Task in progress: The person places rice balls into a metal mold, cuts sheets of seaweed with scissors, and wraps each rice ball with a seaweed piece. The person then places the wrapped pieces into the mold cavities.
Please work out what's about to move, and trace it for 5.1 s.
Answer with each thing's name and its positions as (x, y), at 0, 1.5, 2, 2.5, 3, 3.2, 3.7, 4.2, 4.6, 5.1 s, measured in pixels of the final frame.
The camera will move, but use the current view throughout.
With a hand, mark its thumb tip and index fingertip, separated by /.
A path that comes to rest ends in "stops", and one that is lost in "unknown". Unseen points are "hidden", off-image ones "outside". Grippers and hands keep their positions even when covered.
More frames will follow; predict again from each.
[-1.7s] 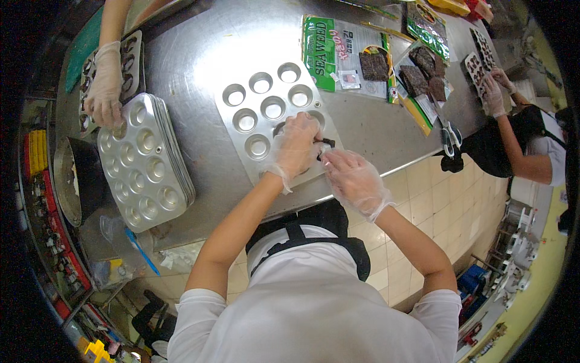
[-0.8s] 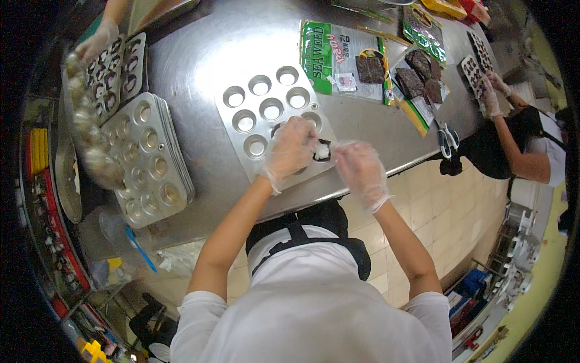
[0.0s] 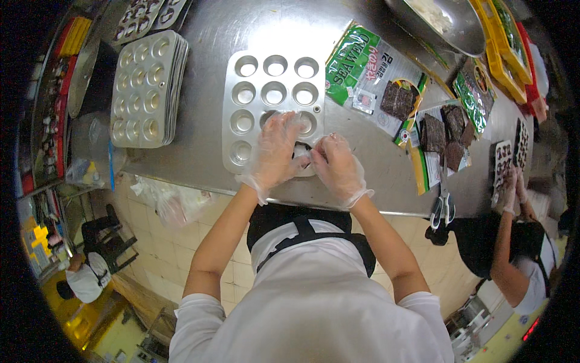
square seaweed piece: (397, 100) (397, 100) (393, 99) (397, 99) (406, 90) (405, 90) (404, 96) (282, 155) (267, 152) (272, 156)
left hand: (305, 155)/(301, 125) (298, 155)/(293, 132) (323, 131)/(323, 102) (372, 120)/(375, 102) (400, 99)/(395, 97) (398, 100)/(394, 97) (397, 96)/(394, 94) (271, 140)/(270, 145) (259, 152)/(255, 140) (263, 170)/(266, 147)
right hand: (315, 153)/(322, 150) (371, 112)/(376, 104) (397, 101)/(400, 84) (404, 99)/(407, 89) (405, 109)/(405, 98) (407, 106)/(405, 98) (407, 104)/(409, 97) (327, 137)/(327, 115) (285, 148)/(285, 138) (420, 34)/(422, 29)

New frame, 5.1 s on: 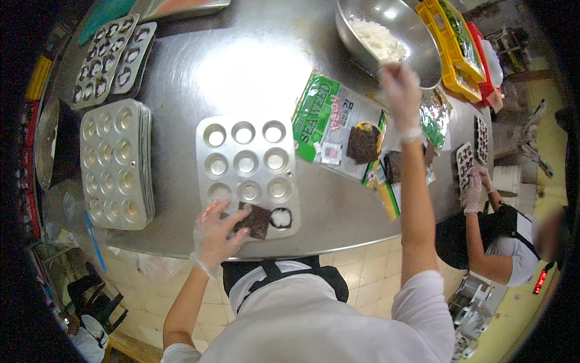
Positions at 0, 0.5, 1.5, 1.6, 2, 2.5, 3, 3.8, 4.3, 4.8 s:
white rice ball: hidden hidden (394, 51) (395, 46) (259, 215) (255, 217) hidden hidden (253, 219) (255, 218)
left hand: (246, 233)/(245, 211) (243, 236)/(240, 218) (247, 232)/(245, 212) (249, 232)/(245, 209) (251, 229)/(251, 200) (252, 228)/(255, 200) (252, 227)/(256, 201) (246, 230)/(257, 202) (246, 230)/(257, 203) (253, 216)/(254, 199)
right hand: (380, 77)/(382, 70) (369, 48)/(370, 41) (386, 43)/(384, 44) (394, 40)/(389, 41) (269, 228)/(263, 211) (258, 224)/(256, 212) (263, 232)/(256, 217) (254, 240)/(254, 220) (258, 246)/(256, 227) (262, 243)/(258, 225)

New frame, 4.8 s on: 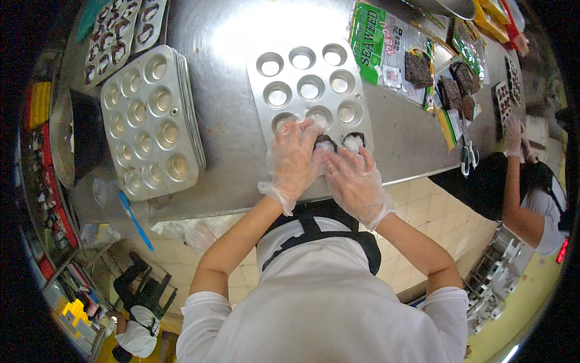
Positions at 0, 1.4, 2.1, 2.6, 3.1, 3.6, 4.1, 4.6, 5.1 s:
left hand: (320, 149)/(319, 129) (322, 144)/(316, 128) (318, 150)/(317, 136) (316, 145)/(313, 133) (320, 158)/(309, 145) (317, 153)/(314, 133) (317, 150)/(317, 129) (314, 150)/(315, 133) (312, 149)/(314, 133)
right hand: (332, 179)/(327, 159) (339, 169)/(337, 154) (419, 68)/(421, 59) (332, 147)/(334, 136) (337, 146)/(338, 139) (337, 143)/(335, 134) (348, 179)/(337, 157) (340, 172)/(329, 155) (339, 174)/(328, 157)

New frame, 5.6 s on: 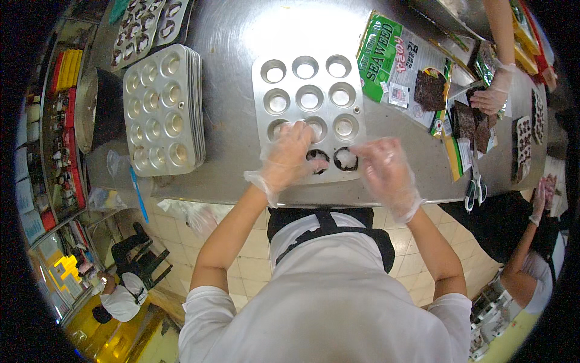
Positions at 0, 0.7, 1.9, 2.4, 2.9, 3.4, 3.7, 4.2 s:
square seaweed piece: (430, 91) (421, 92) (287, 131) (274, 182) (287, 167) (286, 163) (288, 167) (291, 163)
white rice ball: hidden hidden outside outside outside (303, 165) (319, 170) (294, 166)
left hand: (317, 162)/(309, 140) (352, 118)/(354, 103) (273, 127)/(263, 120) (260, 186)/(253, 181) (277, 168)/(266, 155) (272, 163)/(268, 154) (274, 165)/(270, 157) (283, 162)/(279, 149)
right hand: (366, 165)/(356, 149) (429, 91)/(439, 86) outside outside (425, 1)/outside (303, 169)/(305, 150) (319, 173)/(324, 153) (292, 171)/(295, 157)

